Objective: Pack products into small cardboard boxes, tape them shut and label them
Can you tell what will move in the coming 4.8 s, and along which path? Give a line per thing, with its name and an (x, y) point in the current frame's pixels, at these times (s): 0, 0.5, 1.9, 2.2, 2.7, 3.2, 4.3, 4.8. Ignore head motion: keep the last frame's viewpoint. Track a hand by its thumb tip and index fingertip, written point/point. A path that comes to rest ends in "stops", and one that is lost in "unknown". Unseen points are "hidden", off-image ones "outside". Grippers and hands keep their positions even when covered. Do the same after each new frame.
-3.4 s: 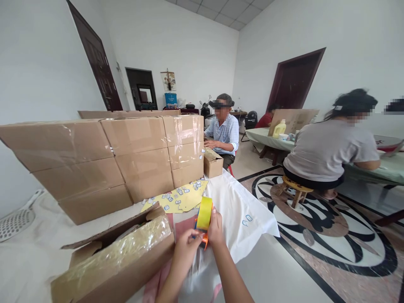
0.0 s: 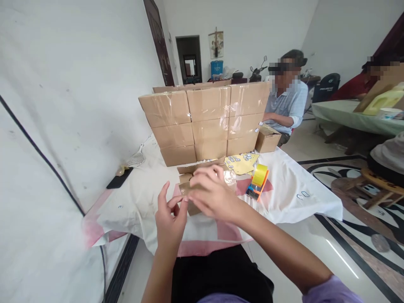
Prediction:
strip of clear tape: (186, 197) (197, 179) (185, 181) (184, 179) hidden hidden hidden hidden
left hand: (186, 198)/(169, 183) (189, 181)/(185, 166) (189, 199)/(191, 196) (189, 199)/(190, 202) (192, 203)/(192, 205) stops
right hand: (191, 196)/(190, 200) (197, 162)/(200, 169) (185, 174)/(188, 168) (187, 171)/(192, 165) (232, 156)/(232, 156) (228, 166)/(231, 163) (227, 170)/(229, 167) (225, 170)/(227, 166)

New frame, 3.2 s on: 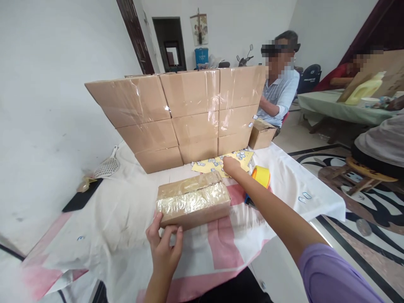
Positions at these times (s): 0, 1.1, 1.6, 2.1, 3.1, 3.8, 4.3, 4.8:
small white label sticker: hidden hidden hidden hidden hidden hidden (224, 164) (242, 184)
right hand: (221, 167)/(224, 163) (219, 171)/(221, 168) (217, 172)/(220, 167) (223, 172)/(222, 169) (226, 175)/(224, 170) (224, 177)/(222, 176) (224, 165)/(222, 166) (244, 180)/(243, 190)

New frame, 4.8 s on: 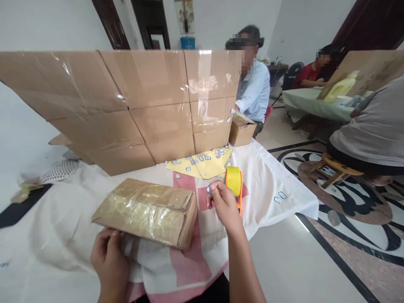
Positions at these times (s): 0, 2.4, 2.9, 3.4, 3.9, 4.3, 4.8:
small cardboard box with taped top: (148, 213) (148, 209) (148, 206) (150, 205) (144, 205) (148, 203) (151, 203)
small white label sticker: (209, 189) (194, 217) (196, 216) (198, 215) (192, 212) (208, 209) (202, 207)
left hand: (118, 232)/(119, 236) (118, 235)/(118, 242) (126, 235)/(122, 242) (128, 233)/(124, 239) stops
right hand: (211, 184)/(211, 196) (194, 223)/(192, 214) (196, 218)/(193, 202) (196, 219)/(195, 202) (193, 222)/(191, 209) (207, 209)/(210, 218) (203, 207)/(209, 217)

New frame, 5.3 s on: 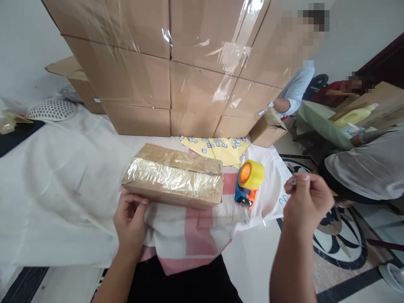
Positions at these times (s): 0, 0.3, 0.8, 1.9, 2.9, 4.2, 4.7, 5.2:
small white label sticker: (294, 182) hidden hidden (239, 184) (224, 190) stops
right hand: (301, 173)/(293, 180) (267, 124)/(263, 132) (242, 143)/(237, 141) (243, 183)/(242, 184) (226, 189)/(221, 189) (221, 189)/(223, 186) (227, 190)/(228, 185) (223, 188)/(218, 185)

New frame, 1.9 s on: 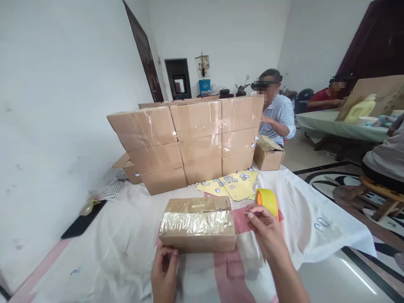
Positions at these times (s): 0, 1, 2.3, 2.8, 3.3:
small white label sticker: (247, 214) (241, 224) stops
right hand: (248, 212)/(251, 213) (242, 223)/(240, 224) (238, 224)/(240, 221) (242, 223)/(244, 218) (240, 222)/(235, 221)

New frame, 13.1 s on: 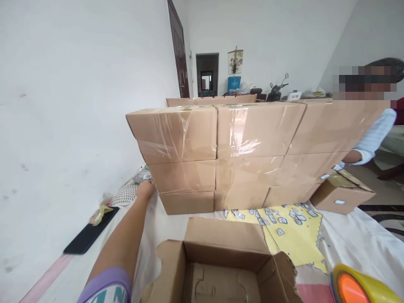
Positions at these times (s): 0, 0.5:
clear and green plastic product packet: (143, 175) (91, 226)
left hand: (159, 180)/(154, 181) (89, 170)/(83, 181)

